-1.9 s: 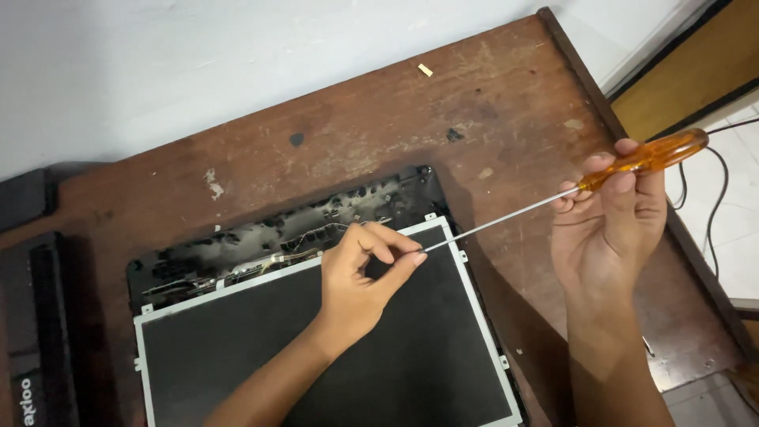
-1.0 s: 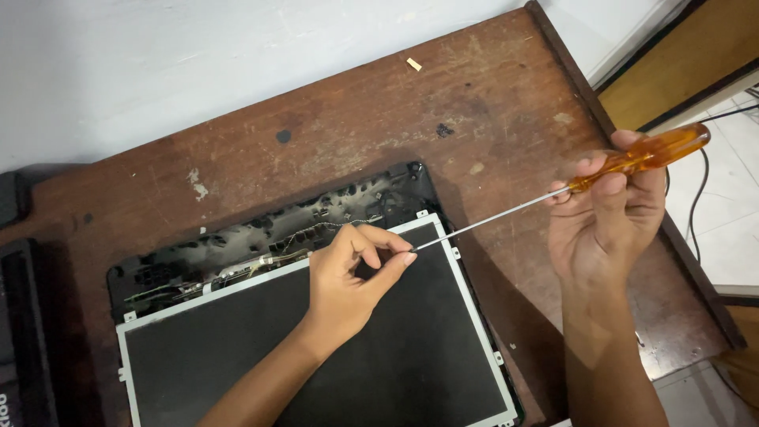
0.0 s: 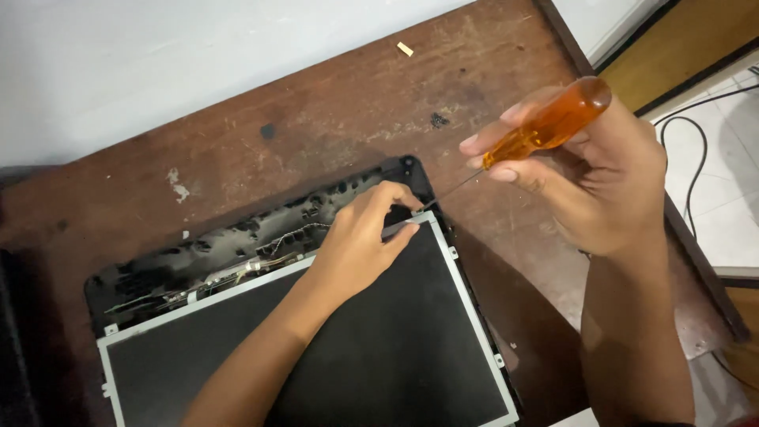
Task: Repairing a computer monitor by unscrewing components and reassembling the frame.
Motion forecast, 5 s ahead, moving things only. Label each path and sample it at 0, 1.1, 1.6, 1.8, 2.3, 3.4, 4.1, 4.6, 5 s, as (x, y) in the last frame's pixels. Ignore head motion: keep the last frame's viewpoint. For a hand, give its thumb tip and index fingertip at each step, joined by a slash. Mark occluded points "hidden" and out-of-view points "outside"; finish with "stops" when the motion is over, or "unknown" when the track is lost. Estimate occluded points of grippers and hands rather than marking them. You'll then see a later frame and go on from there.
orange-handled screwdriver: (534, 135) (463, 160) (484, 163) hidden hidden hidden hidden hidden (465, 165)
left hand: (414, 227)/(411, 204) (510, 245)/(446, 158) (508, 141)/(505, 121) (483, 159)/(527, 128) (445, 168)/(530, 128) (423, 206)/(540, 140) (460, 178)/(523, 154) (442, 159)/(513, 136) (496, 159)/(499, 61)
right hand: (489, 167)/(510, 121) (421, 176)/(466, 143) (448, 185)/(484, 177) (463, 190)/(467, 179) (460, 195)/(474, 198) (463, 184)/(486, 197) (463, 179)/(475, 187) (462, 182)/(489, 183) (449, 189)/(445, 168)

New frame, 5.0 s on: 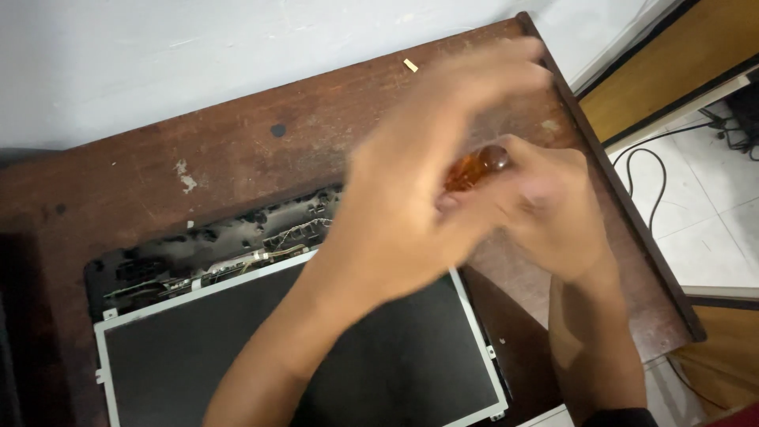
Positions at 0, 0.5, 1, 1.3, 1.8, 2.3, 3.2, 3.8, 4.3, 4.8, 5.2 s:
orange-handled screwdriver: (474, 168) (722, 141) (718, 125) (669, 118) (462, 152) (281, 182) (242, 195) (229, 228) (213, 212) (127, 221) (123, 229)
small black screw: hidden hidden hidden hidden hidden hidden (44, 381) (48, 383) (74, 359) (87, 313) (86, 314)
left hand: (516, 156)/(524, 76) (410, 140)/(428, 136) (408, 132)/(424, 133) (419, 129)/(432, 133) (403, 125)/(394, 124) (37, 342)/(22, 353) (63, 378)/(16, 395) (63, 380)/(22, 398) (93, 352)/(57, 368) (147, 321)/(101, 311) (147, 315)/(97, 312)
right hand: (460, 189)/(455, 171) outside/(752, 122) outside (731, 125)/(711, 101) unknown

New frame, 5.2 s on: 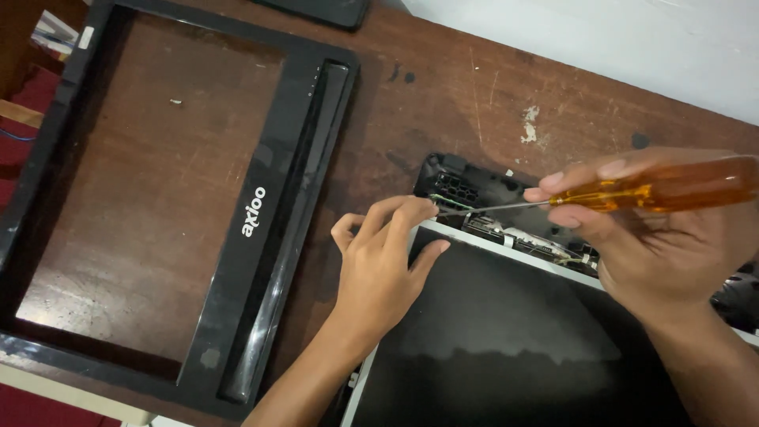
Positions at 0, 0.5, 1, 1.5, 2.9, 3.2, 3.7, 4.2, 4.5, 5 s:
orange-handled screwdriver: (623, 193) (576, 198) (566, 186) (554, 170) (523, 183) (518, 224) (511, 205) (565, 243) (527, 245) (509, 231)
left hand: (440, 240)/(430, 216) (451, 238)/(431, 206) (535, 153)/(593, 174) (515, 194)/(611, 165) (599, 235)/(602, 207) (626, 306)/(620, 218) (599, 252)/(615, 221) (610, 285)/(656, 257) (640, 316)/(660, 235) (627, 262)/(635, 202)
right hand: (562, 211)/(605, 175) (497, 217)/(527, 189) (492, 188)/(519, 186) (519, 205)/(519, 225) (485, 205)/(486, 184) (469, 211)/(478, 197) (467, 207)/(478, 198) (493, 255)/(469, 245) (474, 243)/(486, 247) (478, 239)/(481, 194)

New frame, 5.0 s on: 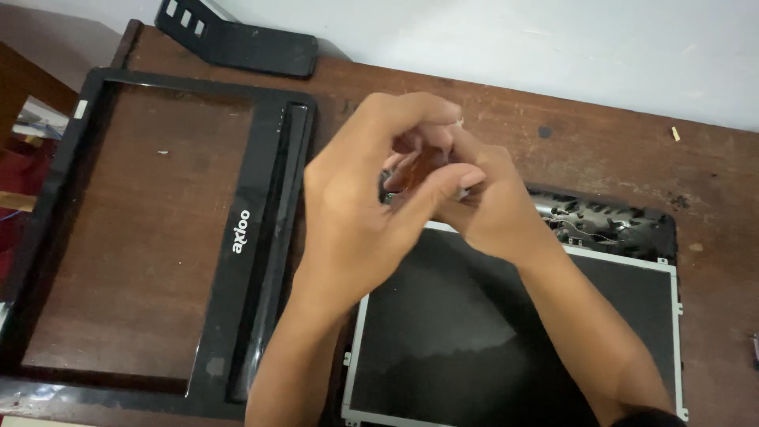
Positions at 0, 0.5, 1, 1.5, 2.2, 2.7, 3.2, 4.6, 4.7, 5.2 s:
orange-handled screwdriver: (416, 167) (440, 178) (474, 196) (449, 150) (439, 141) (445, 140) (512, 246) (640, 426) outside outside
left hand: (474, 162)/(454, 118) (467, 189)/(454, 156) (504, 210)/(512, 176) (474, 164)/(468, 130) (471, 151)/(462, 107) (479, 148)/(474, 104) (555, 269)/(546, 215) outside outside outside
right hand: (405, 186)/(403, 157) (417, 186)/(419, 182) (463, 204)/(462, 210) (674, 196)/(684, 171) (651, 184)/(662, 181) (667, 179)/(664, 188) (652, 285)/(642, 292) outside outside outside

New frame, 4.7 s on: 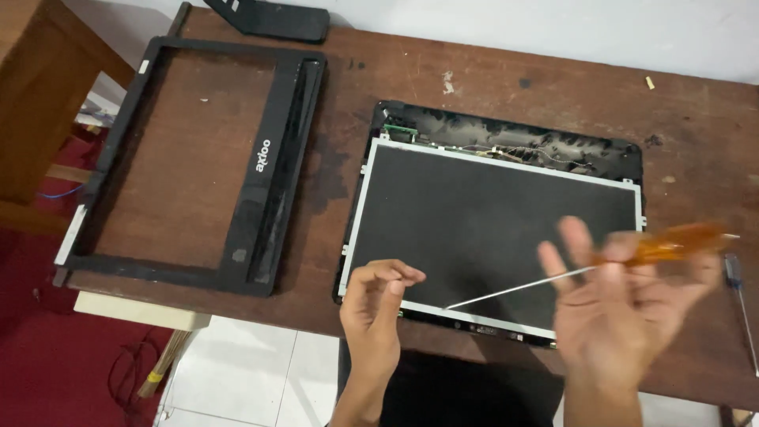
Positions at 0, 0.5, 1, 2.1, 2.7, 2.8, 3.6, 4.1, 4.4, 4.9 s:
orange-handled screwdriver: (634, 254) (636, 265) (599, 280) (403, 104) (379, 112) (378, 115) (365, 117) (357, 118) (350, 116) (351, 115)
small black screw: hidden (425, 290) (405, 279) (354, 172) (348, 163) (350, 163) hidden hidden hidden hidden
left hand: (399, 280)/(399, 278) (418, 288)/(419, 287) (403, 279)/(404, 278) (379, 196)/(370, 176) (358, 188)/(347, 160) (325, 173)/(320, 154) (345, 99)/(357, 101) (379, 100)/(350, 96) (374, 98)/(340, 83) (332, 94)/(350, 65)
right hand: (604, 263)/(688, 239) (605, 273)/(679, 233) (572, 294)/(633, 256) (385, 125)/(393, 96) (358, 135)/(375, 104) (354, 141)/(373, 104) (365, 132)/(363, 139) (367, 133)/(367, 117) (348, 147)/(369, 130) (346, 137)/(325, 110)

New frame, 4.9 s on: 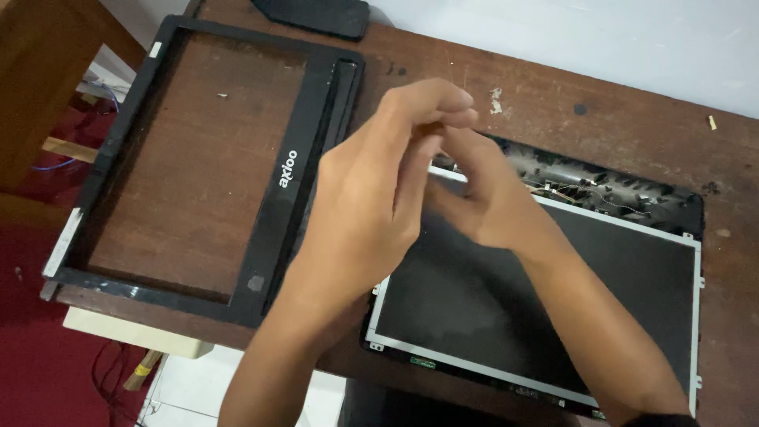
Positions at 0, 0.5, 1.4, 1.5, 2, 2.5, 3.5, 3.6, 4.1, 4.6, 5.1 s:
orange-handled screwdriver: (431, 151) (433, 150) (432, 149) (437, 144) (418, 145) (440, 151) outside outside outside outside outside
left hand: (425, 134)/(460, 103) (477, 138)/(449, 124) (460, 140)/(470, 97) (465, 132)/(457, 121) (438, 147)/(447, 128) (454, 163)/(485, 139) (673, 186)/(686, 198) (673, 191)/(684, 203) (645, 195)/(686, 196) outside (668, 320)/(676, 317)
right hand: (414, 172)/(393, 137) (396, 172)/(425, 147) (415, 166)/(424, 161) (411, 164)/(440, 153) (402, 174)/(404, 159) (413, 170)/(419, 161) outside outside outside outside outside

